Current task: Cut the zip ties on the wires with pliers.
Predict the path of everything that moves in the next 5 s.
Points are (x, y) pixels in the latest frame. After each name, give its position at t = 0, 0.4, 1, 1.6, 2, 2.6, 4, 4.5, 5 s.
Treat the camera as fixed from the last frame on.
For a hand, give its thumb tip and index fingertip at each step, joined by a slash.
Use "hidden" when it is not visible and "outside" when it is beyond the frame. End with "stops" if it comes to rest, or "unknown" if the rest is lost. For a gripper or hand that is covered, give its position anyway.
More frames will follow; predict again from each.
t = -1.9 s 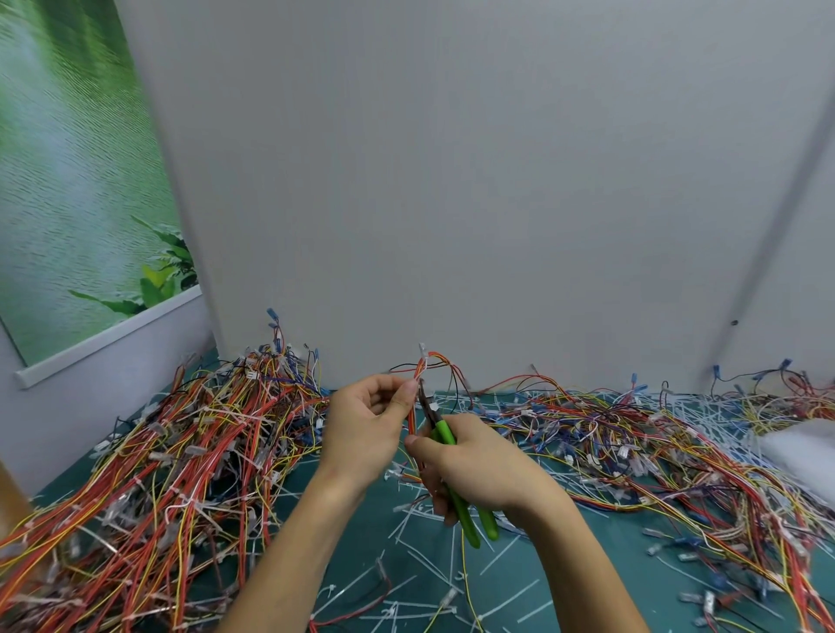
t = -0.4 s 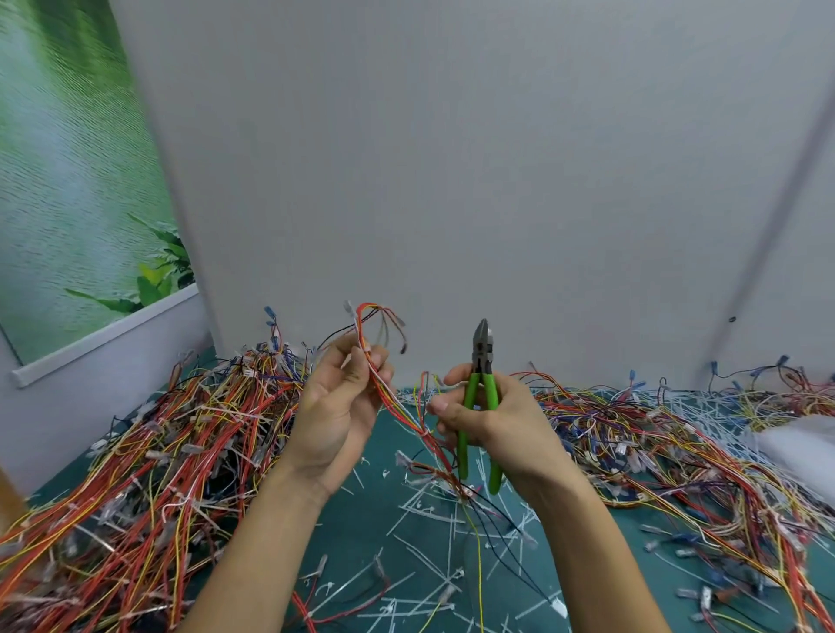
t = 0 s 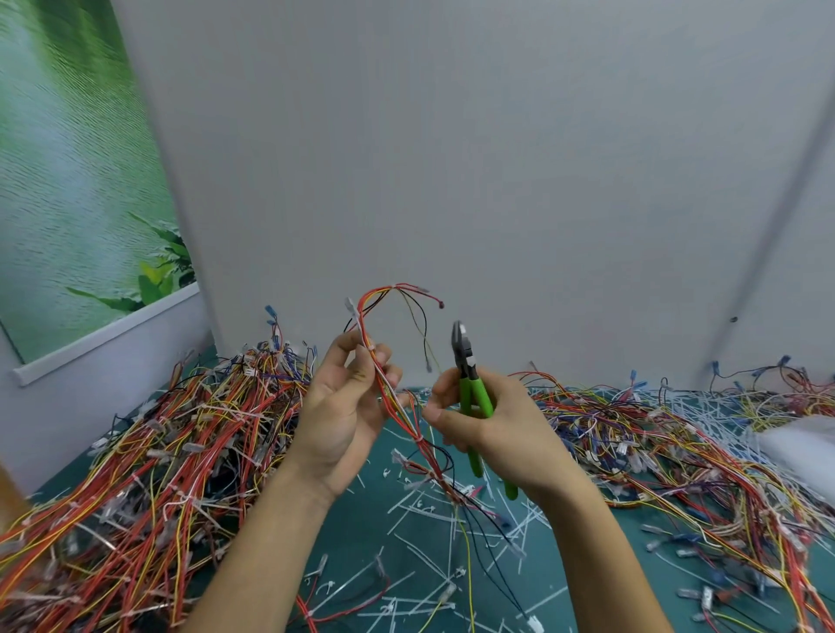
green-handled cutting pliers: (474, 389) (448, 408) (472, 387) (461, 403) (464, 406) (479, 384) (488, 381) (498, 375) (491, 378)
red and yellow wire harness: (411, 420) (406, 429) (444, 418) (443, 427) (442, 428) (448, 416) (462, 423) stops
left hand: (371, 351)/(376, 340) (368, 350)/(373, 349) (422, 392)/(424, 416) (439, 384)/(437, 398) (439, 387)/(444, 396) (429, 388)/(435, 422) (446, 386)/(436, 415) (410, 359)/(428, 405) (449, 380)/(453, 377)
right hand: (428, 412)/(434, 398) (406, 440)/(413, 417) (435, 395)/(430, 381) (434, 401)/(432, 396) (437, 400)/(433, 391) (441, 372)/(438, 389) (455, 369)/(451, 382) (465, 361)/(457, 376) (447, 375)/(445, 381)

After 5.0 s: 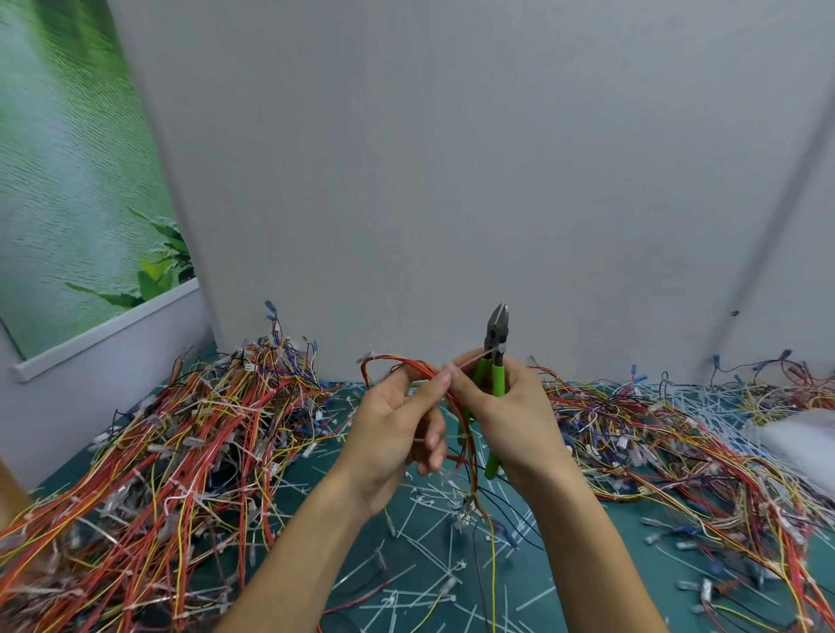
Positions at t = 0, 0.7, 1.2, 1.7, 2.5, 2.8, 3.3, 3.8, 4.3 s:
green-handled cutting pliers: (492, 372) (507, 367) (515, 364) (550, 370) (506, 367) (524, 365) (517, 371) (480, 415) (467, 416)
red and yellow wire harness: (463, 418) (470, 419) (473, 414) (532, 394) (491, 416) (487, 420) (441, 421) (424, 410) (425, 416)
left hand: (449, 374)/(453, 371) (455, 380)/(461, 371) (459, 381)/(464, 375) (394, 374)/(410, 375) (464, 394)/(466, 376) (452, 382)/(457, 378) (419, 370)/(428, 356) (406, 362)/(406, 322) (411, 367)/(411, 321)
right hand: (447, 369)/(445, 375) (451, 370)/(465, 352) (460, 360)/(480, 347) (531, 342)/(529, 345) (462, 365)/(467, 361) (483, 347)/(488, 348) (493, 359)/(491, 358) (479, 440)/(434, 423) (462, 451)/(457, 450)

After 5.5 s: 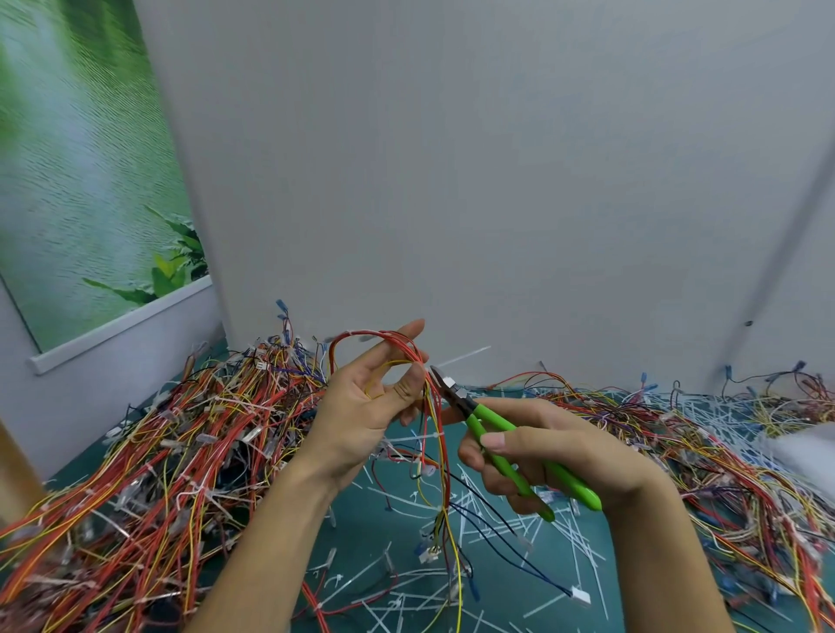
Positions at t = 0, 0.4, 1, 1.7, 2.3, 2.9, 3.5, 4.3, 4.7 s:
green-handled cutting pliers: (483, 420) (481, 419) (467, 418) (464, 419) (446, 417) (448, 418) (454, 421) (462, 425) (457, 427)
red and yellow wire harness: (437, 420) (439, 424) (434, 430) (426, 436) (417, 435) (417, 435) (419, 439) stops
left hand: (426, 371)/(427, 326) (426, 374)/(434, 349) (430, 378)/(435, 371) (421, 384)/(439, 374) (407, 378)/(426, 367) (408, 379)/(431, 373) (411, 387)/(436, 378) (421, 390)/(445, 381) (422, 391)/(446, 383)
right hand: (482, 450)/(474, 453) (472, 446)/(465, 453) (453, 445)/(435, 441) (447, 428)/(455, 455) (427, 436)/(424, 436) (428, 432)/(442, 449) (441, 434)/(454, 456) (445, 436)/(467, 456) (433, 454)/(458, 458)

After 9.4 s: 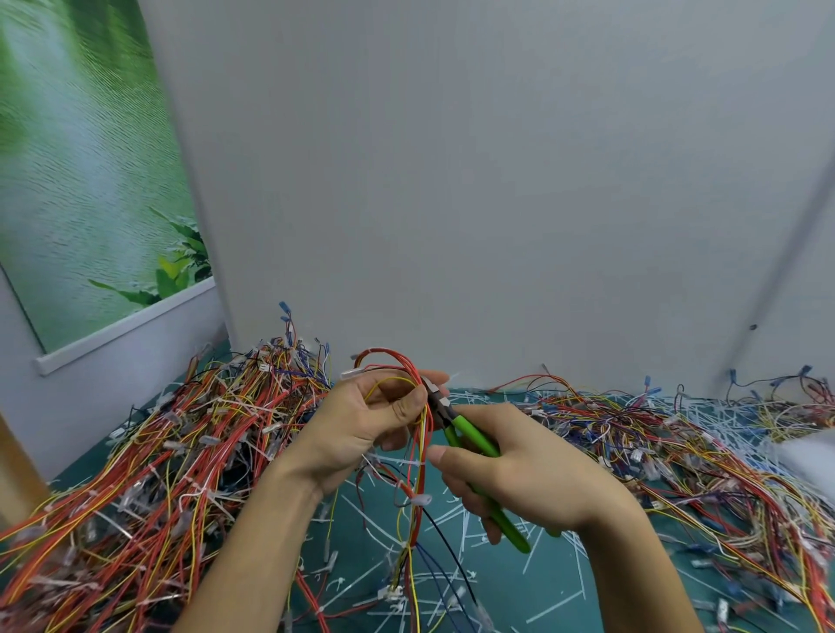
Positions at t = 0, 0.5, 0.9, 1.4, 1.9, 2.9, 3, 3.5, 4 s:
left hand: (424, 396)/(441, 382) (428, 397)/(448, 382) (425, 395)/(441, 369) (428, 394)/(442, 368) (425, 394)/(439, 367) (436, 400)/(447, 369) (440, 399)/(448, 368) (431, 396)/(443, 365) (423, 392)/(437, 368)
right hand: (434, 451)/(463, 470) (435, 448)/(469, 470) (431, 451)/(462, 464) (437, 456)/(451, 462) (432, 452)/(441, 456) (430, 455)/(457, 465) (430, 453)/(459, 463) (430, 442)/(459, 461) (424, 442)/(449, 460)

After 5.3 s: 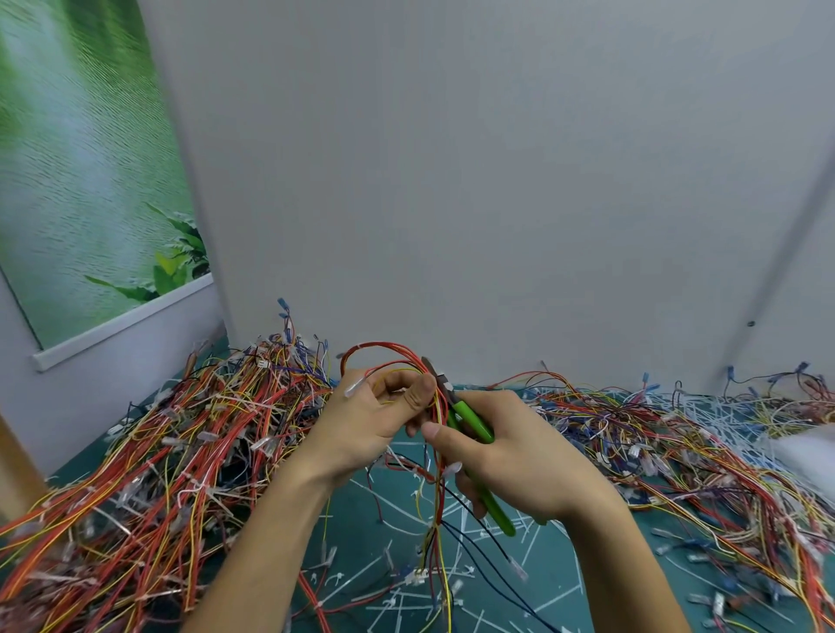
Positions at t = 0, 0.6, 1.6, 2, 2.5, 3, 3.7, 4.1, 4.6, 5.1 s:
green-handled cutting pliers: (465, 415) (465, 416) (468, 421) (472, 422) (471, 422) (472, 423) (470, 426) (471, 425) (485, 406) (495, 382)
red and yellow wire harness: (440, 437) (441, 438) (428, 427) (427, 428) (429, 426) (429, 426) (427, 427) (430, 428) (446, 430) (454, 427)
left hand: (434, 377)/(435, 400) (427, 378)/(426, 401) (424, 381)/(414, 410) (427, 385)/(417, 415) (428, 384)/(420, 417) (430, 384)/(420, 418) (431, 388)/(419, 423) (429, 389)/(416, 425) (434, 376)/(443, 411) (438, 373)/(460, 394)
right hand: (426, 427)/(450, 443) (427, 423)/(454, 443) (430, 427)/(448, 446) (435, 430)/(458, 444) (431, 430)/(465, 452) (429, 433)/(458, 450) (428, 433)/(463, 452) (429, 429)/(456, 450) (444, 416)/(445, 428) (447, 378)/(459, 400)

